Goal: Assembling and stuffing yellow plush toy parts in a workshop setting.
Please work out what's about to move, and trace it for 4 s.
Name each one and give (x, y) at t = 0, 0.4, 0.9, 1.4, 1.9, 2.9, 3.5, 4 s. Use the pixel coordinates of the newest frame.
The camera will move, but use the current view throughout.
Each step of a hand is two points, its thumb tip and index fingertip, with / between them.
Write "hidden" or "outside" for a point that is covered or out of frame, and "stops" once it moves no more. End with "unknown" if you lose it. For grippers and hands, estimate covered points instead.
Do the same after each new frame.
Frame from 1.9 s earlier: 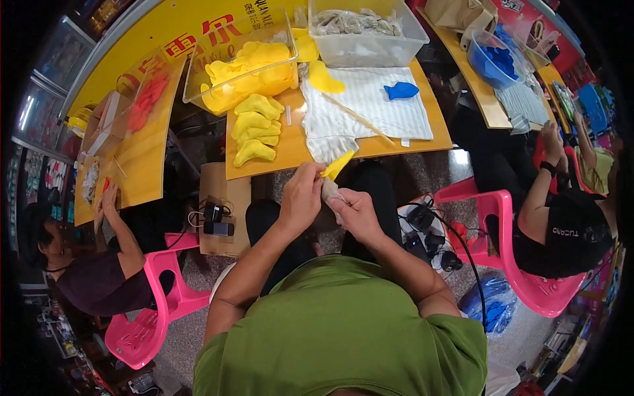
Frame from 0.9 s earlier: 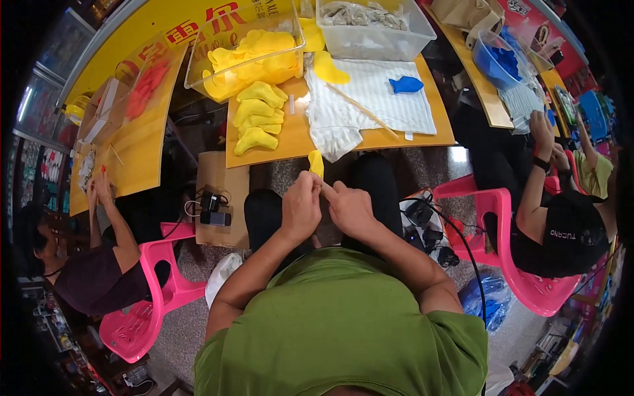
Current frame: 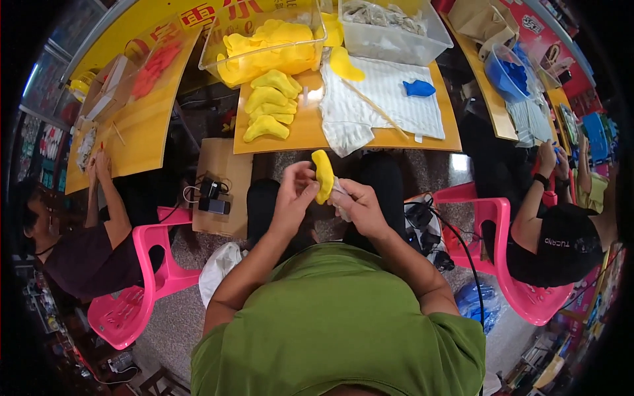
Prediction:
yellow banana-shaped plush cover: (323, 176) (325, 192) (322, 195) (315, 194) (322, 191) (330, 201) (328, 208) (322, 213)
grey translucent filling pouch: (340, 196) (342, 207) (343, 203) (334, 210) (335, 215) (343, 221) (344, 218) (337, 225)
left hand: (316, 180)/(309, 168) (325, 190)/(322, 191) (319, 187)/(323, 185) (302, 181)/(321, 182) (324, 198)/(327, 193) (333, 207)/(342, 199) (319, 201)/(333, 199) (322, 198)/(327, 192)
right hand: (335, 193)/(328, 194) (334, 196)/(332, 194) (335, 192)/(334, 189) (324, 204)/(326, 198) (329, 203)/(331, 198) (338, 210)/(337, 202) (337, 203)/(340, 203) (330, 211)/(335, 211)

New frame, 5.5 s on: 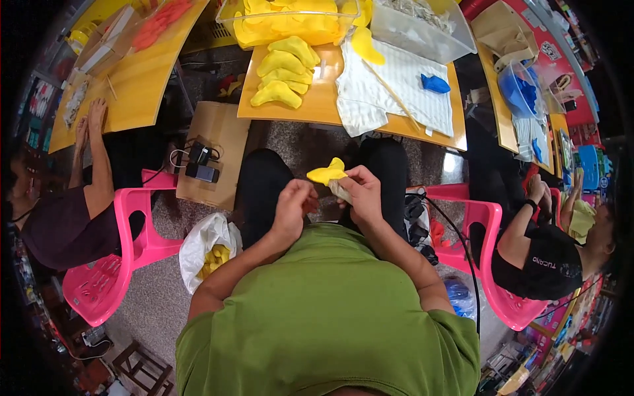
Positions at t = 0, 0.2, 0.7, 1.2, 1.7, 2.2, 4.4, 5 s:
yellow banana-shaped plush cover: (328, 173) (325, 170) (320, 175) (329, 184) (327, 186) (326, 185) (311, 167) (313, 178)
grey translucent filling pouch: (340, 190) (335, 191) (332, 195) (339, 199) (337, 196) (335, 200) (320, 182) (323, 190)
left hand: (305, 182)/(312, 187) (326, 186)/(321, 189) (317, 181)/(318, 178) (328, 195)/(323, 196) (328, 195)/(324, 198) (332, 201)/(324, 195) (313, 177)/(311, 177) (317, 191)/(319, 181)
right hand: (340, 178)/(342, 179) (337, 177)/(339, 180) (335, 183)/(336, 187) (339, 182)/(337, 184) (336, 186)/(338, 183) (338, 186)/(337, 188) (330, 180)/(327, 178) (326, 192)/(331, 190)

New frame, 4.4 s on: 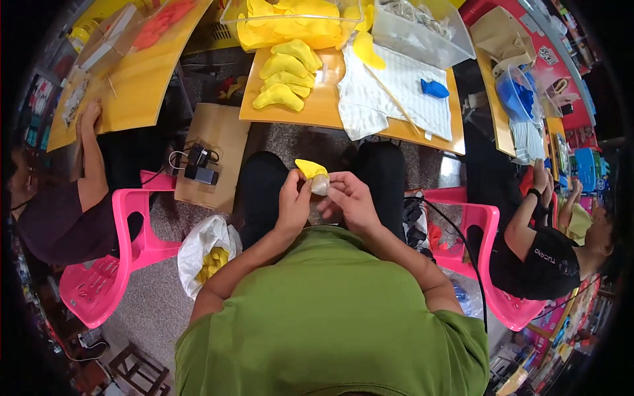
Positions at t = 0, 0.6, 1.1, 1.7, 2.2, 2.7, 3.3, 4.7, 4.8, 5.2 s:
yellow banana-shaped plush cover: (311, 170) (313, 181) (309, 188) (309, 187) (315, 185) (319, 184) (320, 190) (330, 180) stops
grey translucent filling pouch: (320, 185) (323, 193) (314, 210) (319, 201) (326, 197) (329, 194) (334, 195) stops
left hand: (313, 180)/(311, 180) (318, 194)/(319, 184) (311, 194)/(311, 191) (311, 194)/(312, 195) (319, 201)/(314, 197) (317, 193)/(316, 196) (322, 189)/(321, 194) (324, 196)/(323, 189) stops
right hand: (330, 183)/(327, 181) (326, 195)/(331, 193) (322, 210)/(329, 204) (323, 201)/(326, 191) (328, 198)/(327, 183) (324, 199)/(330, 187) (332, 199)/(335, 188) stops

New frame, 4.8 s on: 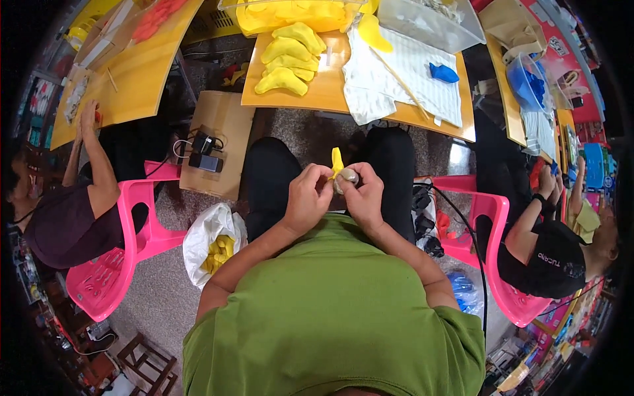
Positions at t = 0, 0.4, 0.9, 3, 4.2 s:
grey translucent filling pouch: (346, 179) (345, 180) (344, 182) hidden (333, 187)
right hand: (340, 179)/(346, 174) (338, 181)/(344, 177) (339, 183)/(345, 176) (344, 182)/(350, 178) (343, 190)/(346, 193)

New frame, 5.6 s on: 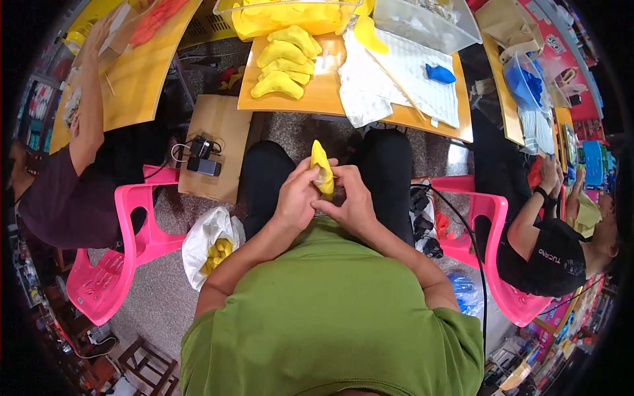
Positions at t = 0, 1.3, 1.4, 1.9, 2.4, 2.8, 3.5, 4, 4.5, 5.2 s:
yellow banana-shaped plush cover: (322, 170) (333, 195) (335, 195) (330, 198) (342, 188) (379, 167) (332, 194) (328, 194) (327, 199) (322, 192)
grey translucent filling pouch: hidden (341, 185) (341, 183) (344, 186) (348, 189) (346, 190) (343, 192) (338, 192) (330, 188) (323, 184)
left hand: (314, 167)/(326, 155) (332, 194)/(334, 184) (330, 194)/(332, 183) (334, 201)/(334, 189) (343, 220)/(354, 185) (341, 211)/(346, 175) (328, 190)/(329, 183) (324, 196)/(320, 189) (317, 186)/(315, 189) (320, 202)/(313, 177)
right hand: (319, 197)/(334, 175) (347, 204)/(348, 180) (344, 207)/(348, 178) (342, 210)/(349, 203) (342, 199)/(350, 169) (367, 188)/(374, 155) (342, 211)/(343, 175) (338, 201)/(337, 191) (337, 209)/(336, 194) (340, 202)/(341, 186)

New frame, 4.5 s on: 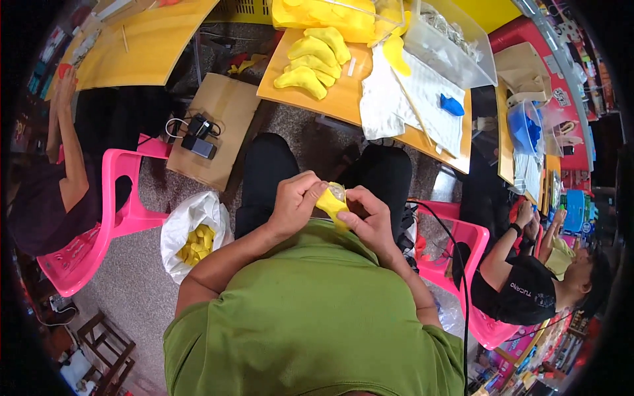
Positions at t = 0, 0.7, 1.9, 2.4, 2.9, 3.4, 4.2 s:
yellow banana-shaped plush cover: (332, 203) (331, 195) (333, 217) (319, 228) (321, 218) (326, 218) (328, 224)
grey translucent filling pouch: (337, 192) (334, 188) hidden hidden (334, 215) (336, 216) hidden
left hand: (326, 188)/(321, 191) (327, 204)/(325, 178) (324, 222)/(330, 217) (324, 243)/(323, 233) (321, 227)/(328, 202) (320, 225)/(333, 205) (321, 230)/(325, 204)
right hand: (340, 214)/(342, 199) (346, 208)/(352, 193) (334, 232)/(345, 223) (332, 240)/(341, 232) (335, 233)/(344, 227) (336, 231)/(347, 225) (339, 227)/(343, 208)

